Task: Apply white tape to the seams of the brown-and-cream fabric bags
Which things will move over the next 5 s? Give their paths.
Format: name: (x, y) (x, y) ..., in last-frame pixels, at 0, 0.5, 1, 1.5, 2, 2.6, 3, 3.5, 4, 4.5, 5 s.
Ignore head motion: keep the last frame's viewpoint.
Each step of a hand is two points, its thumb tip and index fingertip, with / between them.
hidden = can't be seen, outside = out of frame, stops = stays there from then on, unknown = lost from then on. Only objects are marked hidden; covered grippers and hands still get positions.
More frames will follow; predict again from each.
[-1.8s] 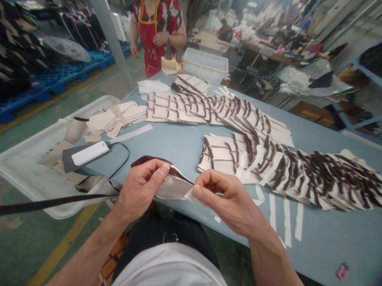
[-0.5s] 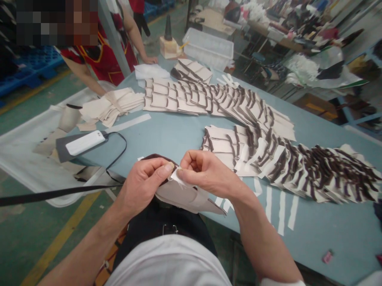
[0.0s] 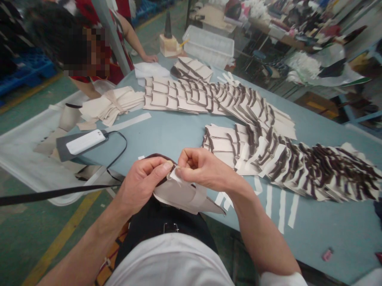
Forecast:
brown-and-cream fabric bag: (177, 193) (177, 191) (177, 189) (175, 189) (172, 188) (172, 195) (172, 201) (169, 193) (165, 178) (156, 180) (160, 161)
white tape strip: (178, 178) (177, 177) (180, 177) (180, 177) (181, 176) (181, 192) (176, 189) (170, 184) (173, 178) (164, 184) (168, 185)
left hand: (172, 163)/(169, 180) (173, 173)/(171, 175) (173, 174)/(173, 174) (171, 174)/(175, 174) (171, 169)/(176, 172) (170, 173)/(177, 179) (163, 169)/(171, 170) (159, 172)/(171, 177) (160, 168)/(167, 162) (163, 160)/(148, 177) (157, 178)/(149, 179)
right hand: (177, 176)/(183, 174) (172, 175)/(180, 173) (166, 171)/(180, 171) (173, 168)/(181, 170) (175, 163)/(175, 162) (176, 172)/(184, 172) (172, 174)/(186, 175) (173, 169)/(175, 175) (175, 164)/(177, 167) (169, 168)/(170, 176) (170, 171)/(166, 180)

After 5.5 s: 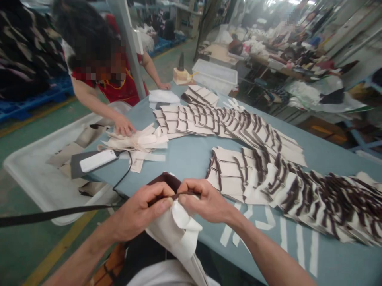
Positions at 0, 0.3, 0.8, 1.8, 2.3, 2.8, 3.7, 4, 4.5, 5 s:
brown-and-cream fabric bag: (173, 229) (176, 229) (165, 253) (166, 231) (178, 237) (149, 261) hidden hidden hidden hidden
white tape strip: (180, 215) (182, 217) (183, 252) (171, 256) (193, 258) (150, 233) hidden hidden hidden hidden
left hand: (174, 199)/(170, 208) (173, 200)/(171, 211) (179, 228)/(164, 231) (164, 227)/(148, 236) (183, 235)/(162, 252) (136, 210)/(125, 233) unknown
right hand: (178, 201)/(184, 203) (174, 201)/(188, 205) (181, 220)/(198, 227) (166, 216)/(179, 234) (178, 208)/(179, 226) (205, 177)/(202, 183) (176, 194)/(180, 205) (184, 196)/(187, 209) (219, 189)/(222, 187) (224, 189)/(225, 192)

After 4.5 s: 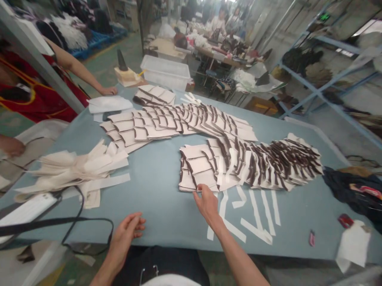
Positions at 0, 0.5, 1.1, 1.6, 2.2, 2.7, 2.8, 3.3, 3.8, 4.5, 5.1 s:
brown-and-cream fabric bag: (186, 171) (186, 171) (184, 167) (184, 167) (189, 178) (178, 187) (174, 189) (151, 209) (122, 234) (136, 234) (144, 256)
overlapping stack of fabric bags: (203, 165) (203, 165) (201, 163) (200, 163) (206, 161) (196, 162) (199, 163) (197, 171) (193, 174) stops
left hand: (143, 216)/(141, 215) (185, 185)/(184, 186) (190, 175)/(190, 175) (184, 179)/(183, 179) (180, 184)/(178, 184) (163, 188)/(163, 187) (156, 191)/(155, 190) (137, 212)/(139, 200) (125, 220)/(135, 205) (152, 237)/(149, 235) (143, 250)/(146, 251)
right hand: (195, 192)/(197, 188) (200, 188)/(201, 191) (203, 183)/(200, 186) (205, 179)/(202, 180) (215, 175)/(214, 172) (207, 175)/(206, 173) (208, 174)/(208, 171) (193, 187)/(195, 186) (184, 197)/(184, 199) (160, 234)/(147, 230) (170, 242)/(156, 240)

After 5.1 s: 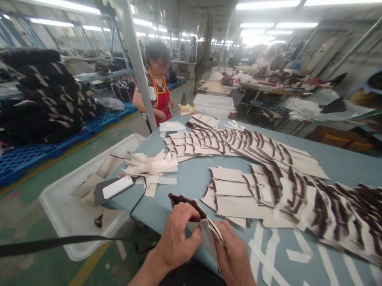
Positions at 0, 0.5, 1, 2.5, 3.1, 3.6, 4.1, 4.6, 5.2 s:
brown-and-cream fabric bag: (200, 226) (203, 242) (212, 227) (211, 217) (201, 218) (204, 223) (200, 222) (189, 208) (175, 190)
left hand: (196, 226)/(200, 227) (202, 240)/(205, 242) (197, 220)/(201, 204) (190, 217)/(188, 215) (181, 227)/(185, 218) (190, 225)/(187, 219) unknown
right hand: (216, 233)/(205, 225) (216, 244)/(204, 232) (226, 207)/(219, 213) (217, 226)/(217, 225) (216, 231)/(213, 227) (218, 234)/(215, 236) (219, 239)/(220, 247) unknown

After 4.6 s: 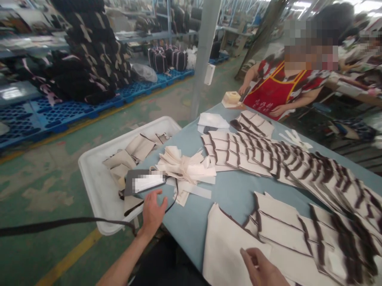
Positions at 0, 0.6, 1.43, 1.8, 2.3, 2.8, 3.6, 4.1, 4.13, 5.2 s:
brown-and-cream fabric bag: (237, 254) (234, 239) stops
tied bundle of cream strips: (182, 169) (184, 168) (182, 169) (184, 171) (190, 183) (195, 186) (195, 184) (195, 183) (195, 183) (201, 182)
wide white fabric strip: (197, 191) (197, 191) (197, 191) (197, 191) hidden hidden (186, 216) (182, 195) (182, 194) (194, 191)
left hand: (166, 196)/(163, 191) (150, 186)/(149, 175) (181, 195)/(182, 198) (187, 193)/(191, 196) (186, 191)/(189, 192) unknown

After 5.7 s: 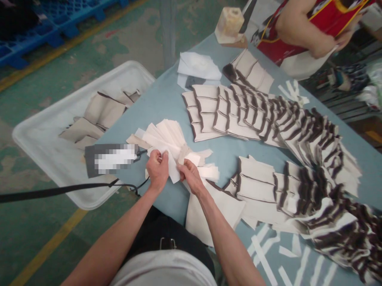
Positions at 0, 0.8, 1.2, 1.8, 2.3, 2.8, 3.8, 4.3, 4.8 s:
wide white fabric strip: (172, 165) (168, 156) (165, 155) (164, 155) hidden hidden hidden hidden hidden
left hand: (165, 151)/(163, 153) (158, 147)/(155, 149) (153, 146)/(150, 149) (158, 151)/(155, 153) (139, 146)/(140, 143) (147, 131)/(142, 127) (158, 139)/(157, 137) (179, 165)/(174, 167) (182, 165)/(174, 169)
right hand: (177, 165)/(177, 166) (176, 163)/(176, 166) (175, 165)/(175, 162) (175, 165)/(172, 166) (191, 172)/(190, 170) (201, 169)/(202, 165) (190, 164)/(194, 165) (192, 164)/(198, 163) (187, 157)/(188, 151)

